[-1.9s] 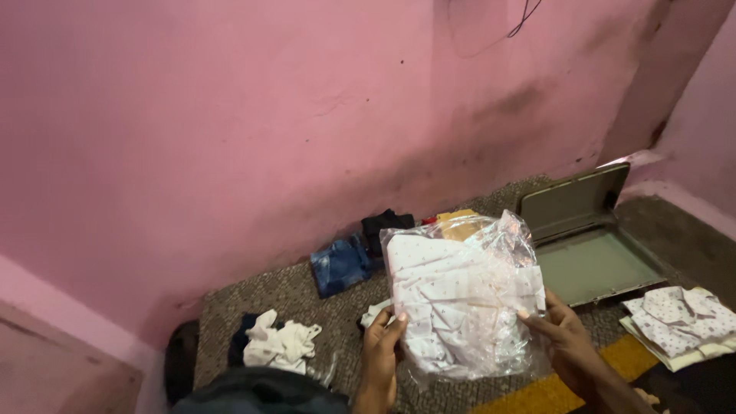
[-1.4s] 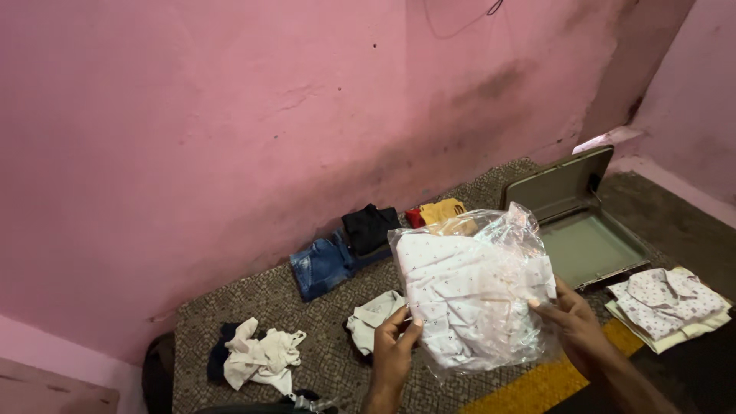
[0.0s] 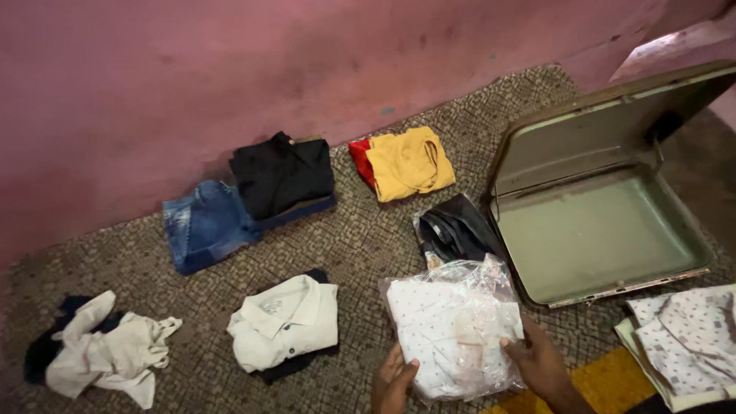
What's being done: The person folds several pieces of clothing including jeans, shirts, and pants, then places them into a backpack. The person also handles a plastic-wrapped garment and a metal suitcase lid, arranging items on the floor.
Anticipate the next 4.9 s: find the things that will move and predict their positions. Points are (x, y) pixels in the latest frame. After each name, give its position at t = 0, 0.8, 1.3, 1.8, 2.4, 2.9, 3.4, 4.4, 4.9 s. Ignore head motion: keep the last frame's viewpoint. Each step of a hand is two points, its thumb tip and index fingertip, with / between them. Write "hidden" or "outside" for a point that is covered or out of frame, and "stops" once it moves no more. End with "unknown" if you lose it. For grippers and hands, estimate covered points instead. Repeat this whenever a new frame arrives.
white shirt in clear plastic wrap: (453, 334) (439, 343) (442, 338) (449, 354) stops
left hand: (414, 358)/(407, 340) (431, 384)/(402, 341) (424, 395)/(408, 343) (425, 394)/(412, 348) outside/(356, 398) outside outside outside outside
right hand: (504, 343)/(507, 317) (475, 369)/(475, 323) (476, 365)/(476, 330) (483, 380)/(484, 332) outside/(491, 382) outside outside outside outside

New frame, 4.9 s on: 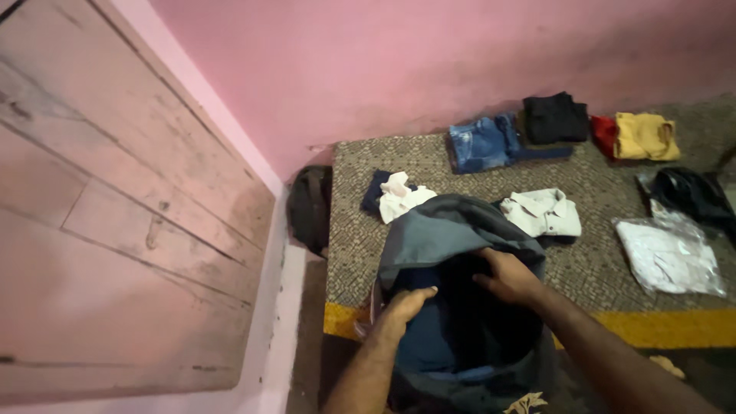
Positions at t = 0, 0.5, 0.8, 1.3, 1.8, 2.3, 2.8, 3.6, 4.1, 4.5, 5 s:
folded navy trousers: (425, 334) (417, 328) (421, 323) (458, 300) (466, 262) (469, 197) (496, 126) (529, 132) (559, 162) (601, 111) (565, 112)
grey and black backpack: (460, 308) (444, 305) (443, 307) (445, 292) (476, 216) stops
left hand: (435, 288)/(417, 297) (414, 297)/(400, 300) (417, 301)/(400, 300) (429, 317)/(438, 285) (428, 266)/(435, 229) (433, 209)/(434, 193) (498, 199)/(467, 141) (488, 124)/(514, 107) (521, 117)/(541, 123) (462, 94)/(528, 97) (509, 111)/(497, 95)
right hand: (477, 278)/(472, 251) (476, 281)/(476, 259) (474, 282)/(472, 254) (473, 256)/(473, 253) (554, 193)/(494, 215) (490, 252)/(515, 159) (522, 180)/(572, 110) (588, 135)/(638, 72) (595, 144)/(574, 135) (649, 110)/(625, 102) (660, 111)/(620, 101)

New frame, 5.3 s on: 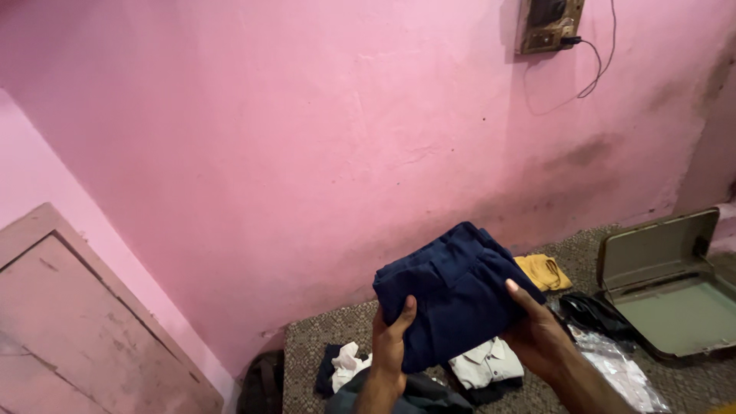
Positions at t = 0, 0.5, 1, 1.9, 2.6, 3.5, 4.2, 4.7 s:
folded navy trousers: (455, 297) (456, 298) (455, 299) (454, 301) (475, 282) (435, 284) (420, 287) (447, 281)
left hand: (411, 301)/(409, 288) (413, 299)/(406, 287) (413, 303)/(407, 290) (410, 307)/(405, 298) (479, 344)/(441, 285) (428, 309)/(413, 287) (407, 304)/(418, 285) (406, 309)/(400, 284)
right hand: (512, 285)/(491, 277) (496, 299)/(483, 284) (493, 301)/(483, 284) (492, 304)/(489, 284) (498, 293)/(509, 266) (454, 320)/(457, 272) (474, 310)/(450, 305) (496, 307)/(483, 291)

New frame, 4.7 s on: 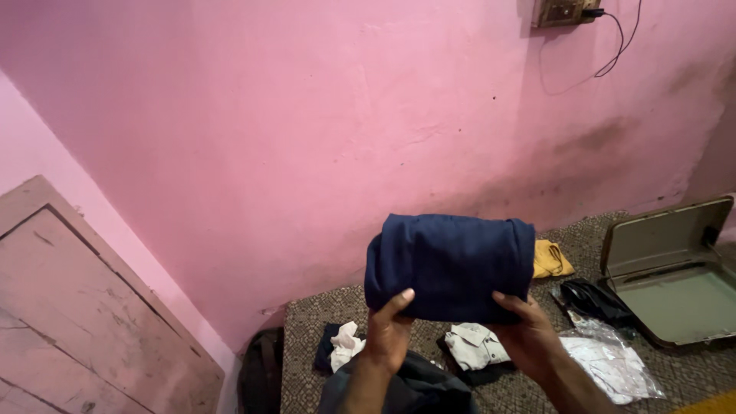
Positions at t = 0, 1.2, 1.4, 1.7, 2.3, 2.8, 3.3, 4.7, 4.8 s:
folded navy trousers: (451, 268) (482, 259) (486, 258) (467, 263) (455, 300) (474, 333) (522, 357) (616, 340) (604, 332)
left hand: (408, 295)/(402, 269) (417, 284)/(406, 280) (470, 309)/(447, 282) (515, 340)/(469, 269) (424, 306)/(444, 295) (419, 324)/(452, 325) (452, 329)/(495, 342) (591, 334)/(555, 314) (574, 326)/(541, 312)
right hand: (500, 295)/(486, 279) (510, 294)/(519, 270) (503, 294)/(530, 264) (483, 321)/(498, 281) (511, 286)/(523, 261) (545, 314)/(520, 300) (586, 345)/(572, 318) (661, 335)/(651, 304) (648, 324)/(640, 297)

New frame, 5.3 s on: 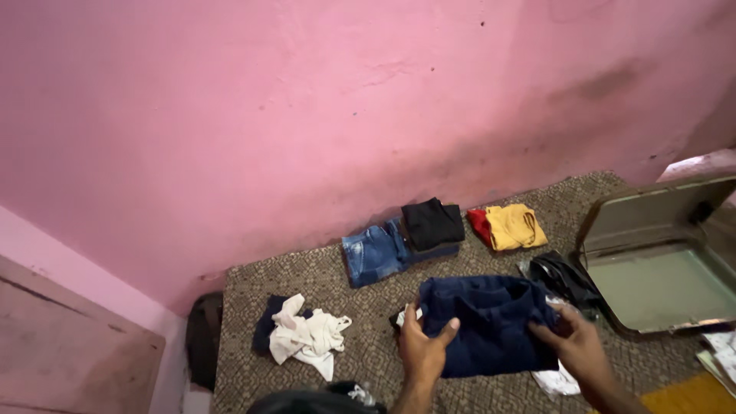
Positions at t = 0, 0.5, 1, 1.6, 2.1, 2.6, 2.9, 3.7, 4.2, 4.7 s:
folded navy trousers: (485, 325) (467, 305) (435, 296) (401, 277) (380, 239) (379, 244) (379, 242) (375, 243) (382, 244) (382, 244)
left hand: (459, 321)/(421, 294) (449, 312)/(419, 279) (413, 305)/(388, 281) (385, 287)/(363, 270) (373, 247)/(352, 225) (378, 265)/(374, 241) (377, 266)/(374, 240) (380, 261)/(370, 237) (377, 254)/(361, 238) (398, 257)/(380, 232)
right hand: (533, 323)/(533, 306) (501, 298)/(504, 284) (457, 300)/(467, 276) (425, 279)/(430, 265) (396, 245)/(396, 227) (399, 266)/(388, 236) (400, 267)/(387, 235) (398, 265)/(386, 235) (411, 258)/(404, 233) (440, 244)/(435, 211)

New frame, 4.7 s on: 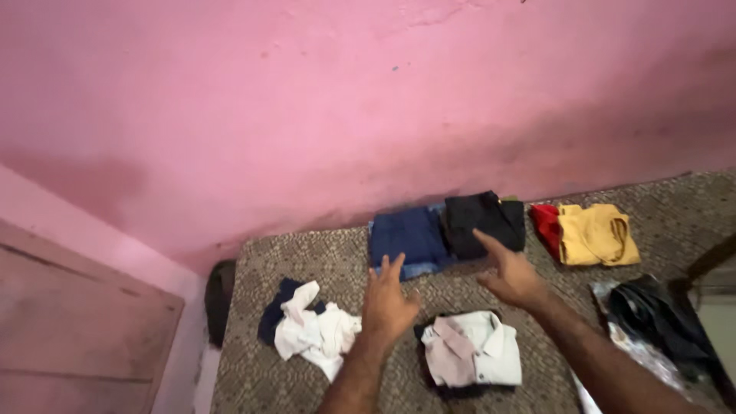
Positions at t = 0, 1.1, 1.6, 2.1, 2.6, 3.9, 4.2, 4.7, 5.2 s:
left hand: (418, 294)/(399, 253) outside outside outside outside outside outside outside outside
right hand: (481, 282)/(482, 232) outside outside outside outside outside outside outside outside

